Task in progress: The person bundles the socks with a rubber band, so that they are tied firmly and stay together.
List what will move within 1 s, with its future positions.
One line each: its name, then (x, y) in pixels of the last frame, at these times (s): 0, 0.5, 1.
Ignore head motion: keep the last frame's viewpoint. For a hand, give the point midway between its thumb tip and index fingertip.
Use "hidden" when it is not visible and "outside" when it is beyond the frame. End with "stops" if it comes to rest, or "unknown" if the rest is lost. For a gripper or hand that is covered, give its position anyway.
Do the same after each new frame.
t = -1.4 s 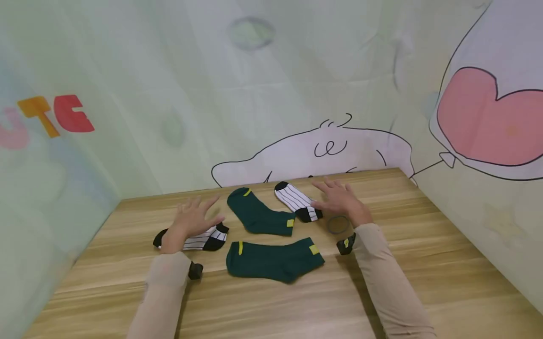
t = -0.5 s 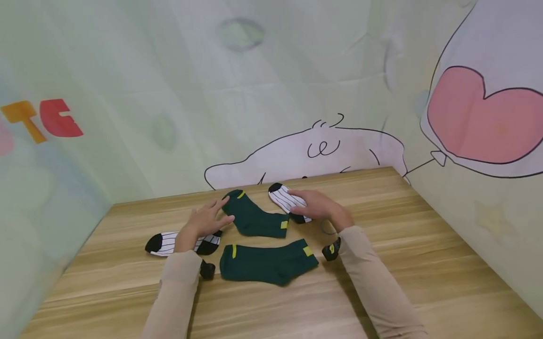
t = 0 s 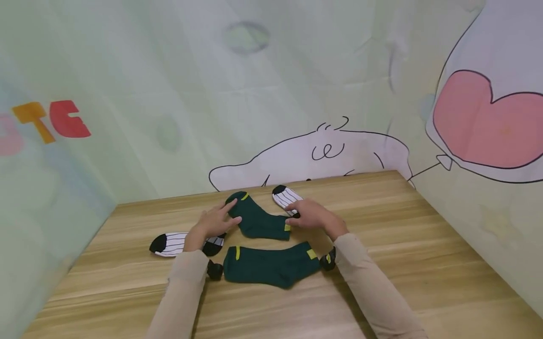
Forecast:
left hand: (229, 208) (231, 217) (228, 221)
right hand: (276, 215) (277, 223) (276, 226)

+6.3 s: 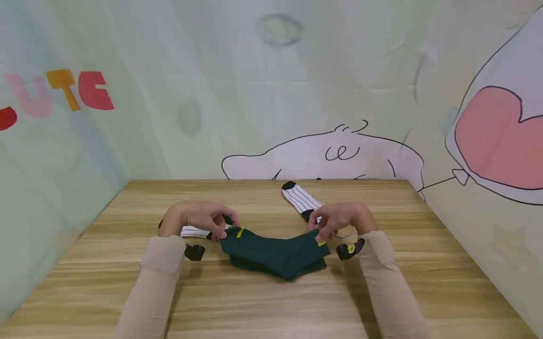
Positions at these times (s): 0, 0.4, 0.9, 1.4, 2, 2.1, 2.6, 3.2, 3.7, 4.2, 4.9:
left hand: (224, 231) (223, 232) (224, 234) (225, 233) (225, 234) (225, 235) (225, 235) (242, 211) (249, 199) (264, 193) (274, 186)
right hand: (304, 235) (303, 239) (303, 240) (304, 238) (306, 232) (307, 230) (310, 223) (306, 202) (308, 201) (306, 195) (310, 190)

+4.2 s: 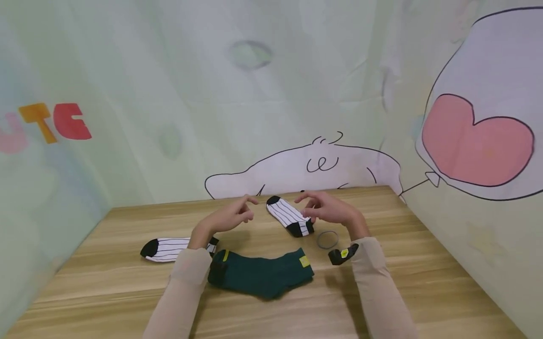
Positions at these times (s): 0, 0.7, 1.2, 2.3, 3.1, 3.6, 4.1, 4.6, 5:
white striped sock with black toe: (288, 216) (288, 216) (288, 216) (288, 216) (289, 221) (287, 227) stops
left hand: (247, 208) (257, 200) (259, 201) (264, 214) (261, 225) (258, 222) (256, 221) stops
right hand: (288, 207) (292, 202) (291, 203) (293, 210) (297, 218) stops

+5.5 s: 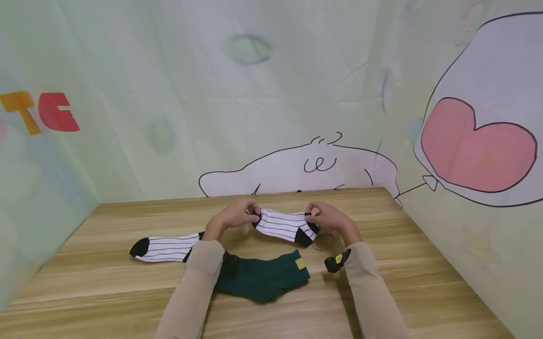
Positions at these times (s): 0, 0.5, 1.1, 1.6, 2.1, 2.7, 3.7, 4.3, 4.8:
white striped sock with black toe: (283, 226) (281, 221) (280, 218) (278, 218) (272, 218) (261, 226) (256, 239) (259, 250) (261, 259)
left hand: (249, 216) (247, 213) (246, 208) (243, 207) (235, 211) (219, 220) (212, 234) (216, 244) (218, 248)
right hand: (296, 216) (296, 211) (294, 206) (292, 203) (287, 203) (278, 209) (276, 222) (281, 239) (283, 251)

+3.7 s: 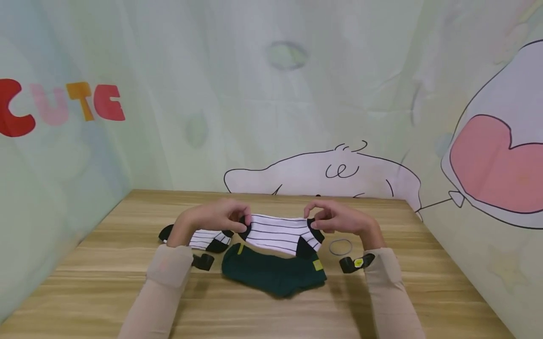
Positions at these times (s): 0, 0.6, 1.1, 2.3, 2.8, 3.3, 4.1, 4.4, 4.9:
white striped sock with black toe: (278, 234) (282, 245) (282, 254) (283, 264) (281, 265) (281, 266) (281, 265) (281, 266) (275, 265)
left hand: (237, 226) (240, 235) (242, 240) (243, 251) (239, 253) (237, 251) (238, 252) (237, 251) (233, 243)
right hand: (298, 221) (302, 237) (303, 249) (303, 257) (303, 258) (301, 255) (300, 253) (299, 251) (293, 232)

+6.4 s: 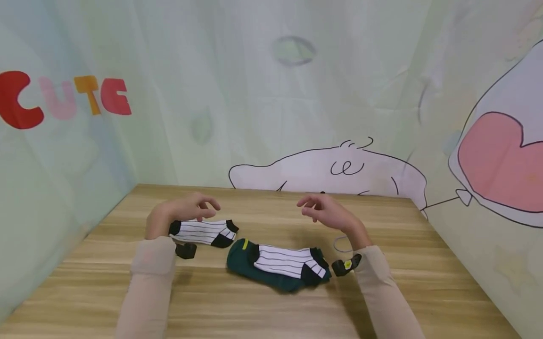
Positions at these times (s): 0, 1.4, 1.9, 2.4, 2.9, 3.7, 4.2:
left hand: (209, 212) (175, 214) (173, 218) (174, 221) (174, 221) (172, 227) (176, 221)
right hand: (289, 209) (263, 204) (246, 204) (229, 215) (224, 222) (220, 229) (223, 229)

